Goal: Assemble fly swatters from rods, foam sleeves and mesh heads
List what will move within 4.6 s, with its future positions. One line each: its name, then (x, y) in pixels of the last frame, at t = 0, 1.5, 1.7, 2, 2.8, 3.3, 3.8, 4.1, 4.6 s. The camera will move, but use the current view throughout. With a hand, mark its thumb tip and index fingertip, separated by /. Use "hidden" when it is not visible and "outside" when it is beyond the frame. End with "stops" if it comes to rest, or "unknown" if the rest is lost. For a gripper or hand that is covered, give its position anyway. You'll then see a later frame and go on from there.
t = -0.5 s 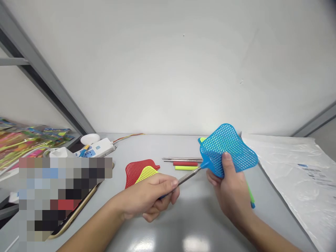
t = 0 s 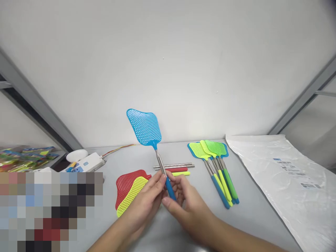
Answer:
blue fly swatter: (158, 153) (209, 163) (207, 163) (201, 152) stops
telescopic metal rod: (176, 167) (176, 167) (176, 167) (169, 169) (205, 153) (213, 161) (202, 162) (199, 165) (197, 165)
yellow-green foam sleeve: (181, 174) (181, 174) (181, 174) (181, 174) (176, 180) (180, 188) (168, 189) (170, 190) (173, 194)
left hand: (166, 176)/(173, 176) (177, 201)/(177, 207) (177, 196)/(176, 201) (176, 183)/(174, 186) (171, 194)/(165, 199) (170, 194)/(168, 190) (169, 190)/(171, 188) (174, 193)/(173, 190) (176, 196)/(175, 198)
right hand: (164, 198)/(165, 181) (221, 178)/(225, 181) (212, 171)/(216, 173) (174, 165)/(175, 166) (201, 157)/(200, 151) (207, 167)/(206, 160) (200, 166)/(196, 160) (198, 165)/(193, 166) (196, 163)/(192, 164)

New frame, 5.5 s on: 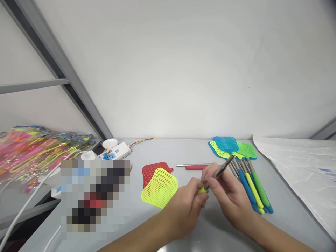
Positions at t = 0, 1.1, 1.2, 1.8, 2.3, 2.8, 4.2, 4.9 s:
telescopic metal rod: (218, 173) (213, 187) (208, 175) (158, 150) (177, 154) (205, 178) (200, 177) (186, 198)
yellow-green foam sleeve: (202, 190) (202, 198) (196, 197) (161, 193) (167, 203) hidden (178, 212) (168, 228)
yellow-green mesh swatter head: (160, 188) (160, 188) (160, 188) (180, 212) (198, 211) (237, 143) (220, 151) (208, 163)
left hand: (204, 191)/(205, 197) (210, 195)/(211, 204) (203, 185)/(205, 192) (161, 151)/(167, 167) (181, 158)/(183, 170) (200, 186)/(201, 203) (195, 180)/(196, 199) (196, 179)/(204, 195)
right hand: (208, 180)/(207, 185) (220, 167)/(212, 185) (218, 166)/(198, 170) (180, 202)/(189, 197) (194, 200)/(200, 203) (245, 140)/(239, 150) (224, 147)/(224, 158) (200, 171)/(210, 195)

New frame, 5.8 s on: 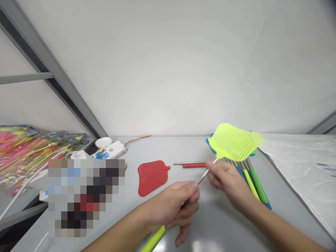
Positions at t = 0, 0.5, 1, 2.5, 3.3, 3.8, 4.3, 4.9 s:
telescopic metal rod: (200, 181) (213, 174) (220, 169) (237, 157) (261, 153) (264, 166) (260, 161) (261, 164)
yellow-green foam sleeve: (154, 239) (153, 239) (152, 242) (149, 240) (145, 229) hidden hidden (189, 186)
yellow-green mesh swatter head: (235, 142) (261, 130) (279, 115) (327, 85) hidden hidden hidden hidden
left hand: (198, 182)/(195, 203) (200, 189)/(194, 209) (200, 188)/(194, 210) (202, 191)/(194, 211) (202, 194)/(197, 214) (195, 188)/(183, 200) (191, 188)/(179, 195) (193, 188)/(182, 195)
right hand: (208, 159)/(222, 182) (209, 158)/(217, 182) (211, 158)/(220, 180) (220, 150)/(228, 172) (223, 155)/(234, 178) unknown

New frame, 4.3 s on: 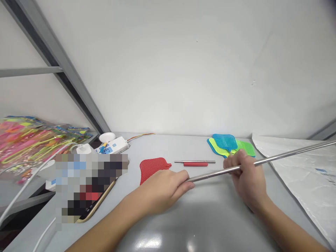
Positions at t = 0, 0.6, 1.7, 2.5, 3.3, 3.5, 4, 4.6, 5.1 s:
telescopic metal rod: (260, 162) (261, 165) (268, 157) (235, 161) (214, 163) (211, 171) (207, 175) (201, 161) (248, 157)
yellow-green foam sleeve: hidden (190, 183) (180, 168) (180, 167) (180, 166) (187, 174) (189, 179) (194, 195) (256, 201)
yellow-green mesh swatter head: hidden hidden outside outside (285, 154) (276, 165) (265, 169) (217, 124) (249, 118)
left hand: (192, 184)/(180, 191) (193, 185)/(182, 191) (181, 172)/(171, 178) (180, 171)/(170, 177) (179, 171)/(170, 176) (189, 179)/(177, 185) (189, 182)/(180, 187) (196, 173)/(197, 196) (200, 182)/(199, 197)

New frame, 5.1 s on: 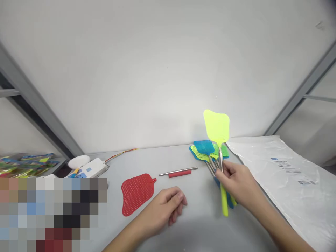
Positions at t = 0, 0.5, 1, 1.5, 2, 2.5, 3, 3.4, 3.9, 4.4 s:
yellow-green foam sleeve: (224, 198) (232, 182) (231, 184) (225, 185) stops
yellow-green mesh swatter head: (217, 127) (215, 143) (215, 146) stops
telescopic metal rod: (178, 172) (178, 172) (178, 172) (178, 172) (167, 176) (179, 194) (176, 186) (204, 158) (198, 162) (183, 170)
red foam sleeve: (180, 174) (180, 174) (180, 174) (180, 174) (168, 179) (171, 191) (168, 181) (175, 190) (175, 192) (171, 192)
left hand: (184, 192)/(185, 207) (186, 193)/(184, 208) (186, 192)/(184, 208) (183, 194)/(180, 208) (167, 185)/(164, 193) (172, 191)/(167, 195) (178, 186)/(180, 180) (181, 195)/(183, 199) (182, 195)/(186, 197) (179, 193)/(183, 196)
right hand: (217, 171)/(230, 177) (221, 162)/(232, 167) (221, 165)/(227, 172) (205, 159)/(212, 167) (177, 177)/(181, 177) (176, 183)/(183, 192) (176, 176)/(180, 189) (211, 154)/(203, 161) (206, 155)/(199, 163) (186, 173)/(180, 172)

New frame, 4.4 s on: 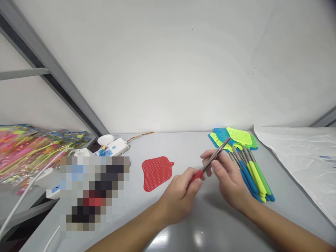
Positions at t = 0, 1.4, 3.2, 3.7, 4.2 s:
telescopic metal rod: (214, 156) (213, 170) (191, 162) (175, 159) (202, 167)
red foam sleeve: (196, 178) (201, 181) (191, 195) (179, 198) hidden
red mesh swatter head: (157, 173) (157, 173) (157, 173) (159, 182) (220, 138)
left hand: (200, 179)/(204, 182) (206, 181)/(202, 195) (200, 179)/(199, 189) (189, 175)/(193, 176) (197, 178)/(201, 186)
right hand: (211, 160)/(202, 158) (218, 143)/(218, 166) (202, 145)/(188, 158) (160, 180)/(163, 164) (224, 136)/(225, 145)

